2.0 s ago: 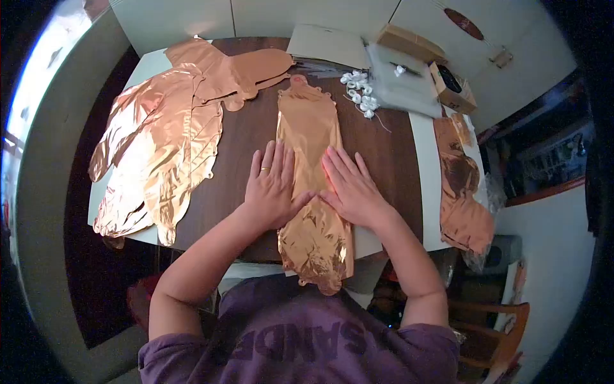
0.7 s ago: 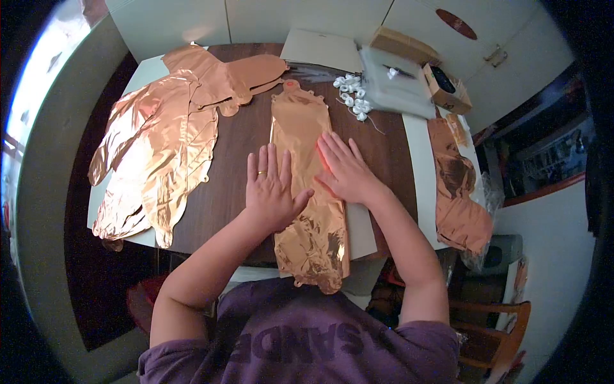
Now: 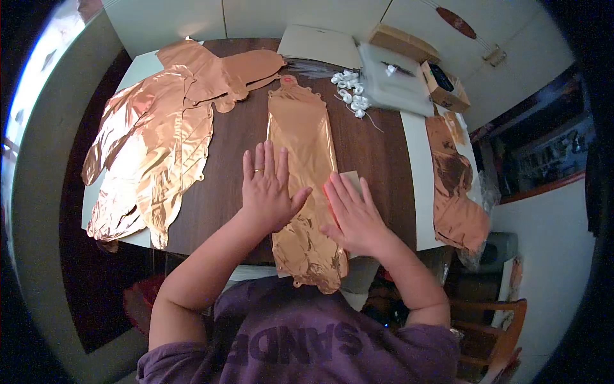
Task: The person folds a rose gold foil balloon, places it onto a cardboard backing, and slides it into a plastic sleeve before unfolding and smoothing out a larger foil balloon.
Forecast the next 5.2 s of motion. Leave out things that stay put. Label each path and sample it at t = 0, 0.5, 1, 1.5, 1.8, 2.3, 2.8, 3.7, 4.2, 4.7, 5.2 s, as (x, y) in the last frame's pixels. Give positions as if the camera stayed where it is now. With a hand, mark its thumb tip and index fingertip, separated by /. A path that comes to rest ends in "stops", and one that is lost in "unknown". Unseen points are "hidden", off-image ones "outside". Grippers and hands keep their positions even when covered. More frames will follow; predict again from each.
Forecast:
folded rose gold foil balloon: (306, 180) (308, 182) (302, 181) (307, 183) (307, 189) (306, 198) (305, 198) (301, 142) (304, 156) (303, 243) (301, 258)
cardboard backing card printed FALL: (350, 180) (350, 180) (350, 180) (350, 180) (352, 192) (360, 231) (380, 159) (318, 205) (317, 216) (303, 188) (314, 205)
left hand: (306, 187)/(281, 147) (330, 187)/(318, 146) (328, 140)/(328, 120) (306, 205)/(305, 163) (300, 240)/(293, 193) (298, 245)/(288, 197) (285, 233)/(276, 196) (276, 227)/(262, 187) (282, 292)/(284, 255) (265, 264)/(272, 225) (268, 258)/(279, 234)
right hand: (321, 228)/(331, 182) (321, 236)/(332, 192) (322, 238)/(332, 193) (322, 236)/(332, 192) (333, 250)/(348, 200) (375, 268)/(371, 255) (434, 193)/(433, 182) (313, 256)/(305, 264) (354, 263)/(347, 246) (350, 233)/(343, 215) (336, 263)/(335, 248)

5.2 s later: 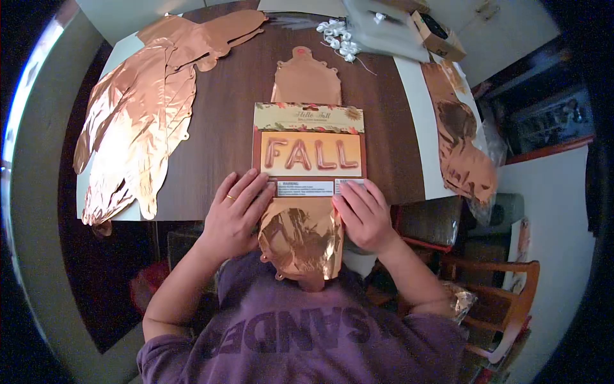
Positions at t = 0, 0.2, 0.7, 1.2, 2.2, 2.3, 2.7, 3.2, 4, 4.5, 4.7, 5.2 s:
folded rose gold foil balloon: (301, 213) (301, 217) (314, 217) (308, 154) (314, 146) (314, 151) (314, 100) (322, 103) (321, 158) (320, 164) (315, 166) (327, 188)
cardboard backing card printed FALL: (309, 151) (312, 155) (314, 157) (292, 130) (326, 106) (344, 92) (313, 180) (318, 179) (338, 212) (289, 214) (284, 217) (296, 244)
left hand: (263, 214)/(272, 185) (263, 215)/(274, 189) (273, 216)/(280, 198) (278, 181)/(262, 159) (304, 234)/(321, 186) (305, 235)/(321, 186) (275, 267)/(265, 249) (298, 197)/(310, 156) (278, 186)/(281, 149) (296, 194)/(310, 134) (290, 199)/(305, 137) (302, 229)/(311, 164)
right hand: (339, 214)/(337, 197) (341, 221)/(338, 208) (351, 209)/(349, 199) (354, 188)/(359, 157) (363, 105)/(361, 99) (393, 66)/(391, 60) (355, 143)/(353, 139) (345, 106)/(350, 101) (356, 165)/(345, 149) (337, 159)/(341, 119) (318, 182)/(334, 132) (333, 227)/(328, 205)

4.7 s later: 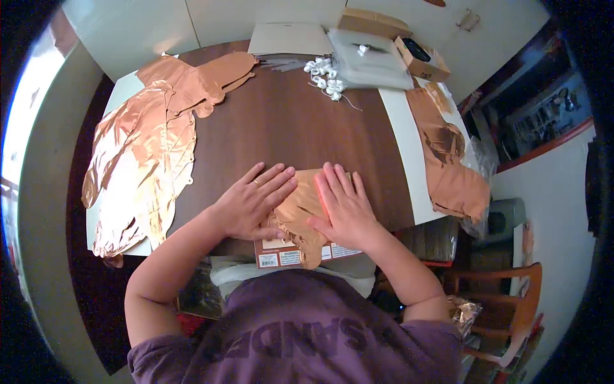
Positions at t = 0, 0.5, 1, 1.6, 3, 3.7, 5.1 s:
folded rose gold foil balloon: (305, 205) (317, 225) (356, 188) (323, 210) (321, 206) stops
cardboard backing card printed FALL: (281, 252) (293, 275) (361, 193) (325, 220) stops
left hand: (285, 236)/(295, 179) (297, 262)/(302, 204) (285, 207)/(273, 166) (314, 244)/(308, 201) (300, 256)/(308, 224) (295, 247)/(300, 221) (286, 218)/(273, 196)
right hand: (310, 218)/(322, 172) (327, 258)/(319, 239) (373, 215)/(383, 193) (367, 240)/(380, 234) (359, 214)/(360, 208) (358, 217)/(362, 222) (357, 220)/(366, 224)

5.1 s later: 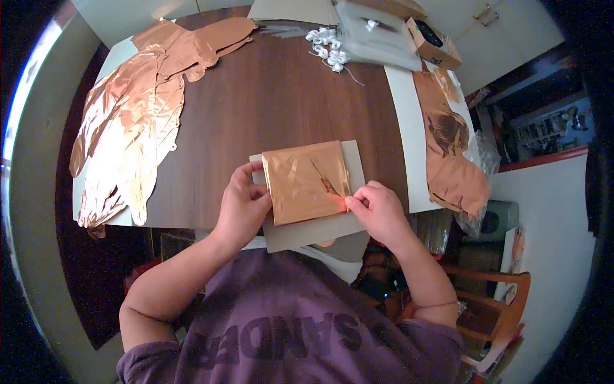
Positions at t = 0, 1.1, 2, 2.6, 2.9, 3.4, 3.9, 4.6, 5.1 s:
left hand: (271, 192)/(260, 167) (277, 195)/(259, 161) (274, 195)/(255, 159) (274, 194)/(250, 146) (275, 197)/(251, 143) (272, 194)/(249, 141) (271, 190)/(250, 136) (288, 212)/(302, 174) (284, 237)/(284, 179)
right hand: (348, 201)/(357, 206) (347, 197)/(352, 207) (349, 201)/(350, 207) (344, 200)/(356, 202) (345, 201)/(358, 193) (305, 249)/(302, 205) (299, 248)/(301, 203) (279, 249)/(284, 203) (289, 210)/(323, 163)

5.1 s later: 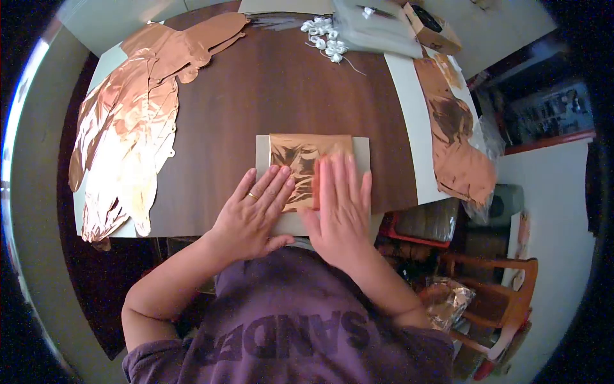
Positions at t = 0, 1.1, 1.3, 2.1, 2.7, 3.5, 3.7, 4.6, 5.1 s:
folded rose gold foil balloon: (310, 171) (319, 196) (322, 198) (313, 216) (320, 210) (319, 209) (315, 208) (317, 203) (313, 190)
cardboard backing card printed FALL: (312, 186) (322, 208) (329, 210) (318, 220) (325, 216) (323, 215) (321, 215) (321, 211) (315, 201)
left hand: (292, 239)/(289, 179) (306, 255)/(307, 198) (310, 260)/(307, 203) (321, 176)/(317, 169) (303, 172)/(299, 166) (300, 170)/(297, 166) (299, 169)/(296, 167) (300, 176)/(287, 153) unknown
right hand: (297, 211)/(328, 160) (355, 253)/(355, 248) (353, 239)/(352, 227) (322, 249)/(323, 241) (324, 250)/(328, 237) (333, 237)/(335, 225) (329, 239)/(330, 229) (331, 230)/(325, 227) (328, 227)/(321, 230)

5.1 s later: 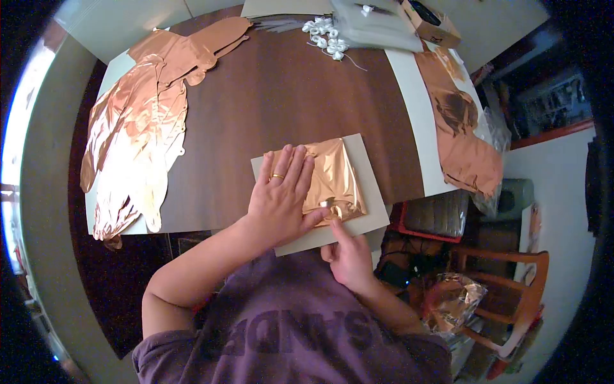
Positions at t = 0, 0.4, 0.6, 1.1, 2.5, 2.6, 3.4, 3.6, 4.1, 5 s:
folded rose gold foil balloon: (319, 182) (313, 173) (313, 173) (312, 169) (304, 176) (305, 177) (309, 174) (308, 175) (306, 174) (297, 164)
cardboard backing card printed FALL: (321, 194) (315, 186) (313, 186) (311, 184) (311, 227) (311, 227) (312, 188) (322, 199) (359, 111) (281, 124)
right hand: (335, 219)/(328, 222) (328, 223)/(317, 225) (335, 244)/(336, 248) (306, 174)/(324, 133) (316, 172)/(331, 129) (317, 171)/(331, 129) (366, 218)/(361, 219) (371, 214)/(364, 213) (389, 156)/(389, 162) (348, 169)/(353, 181)

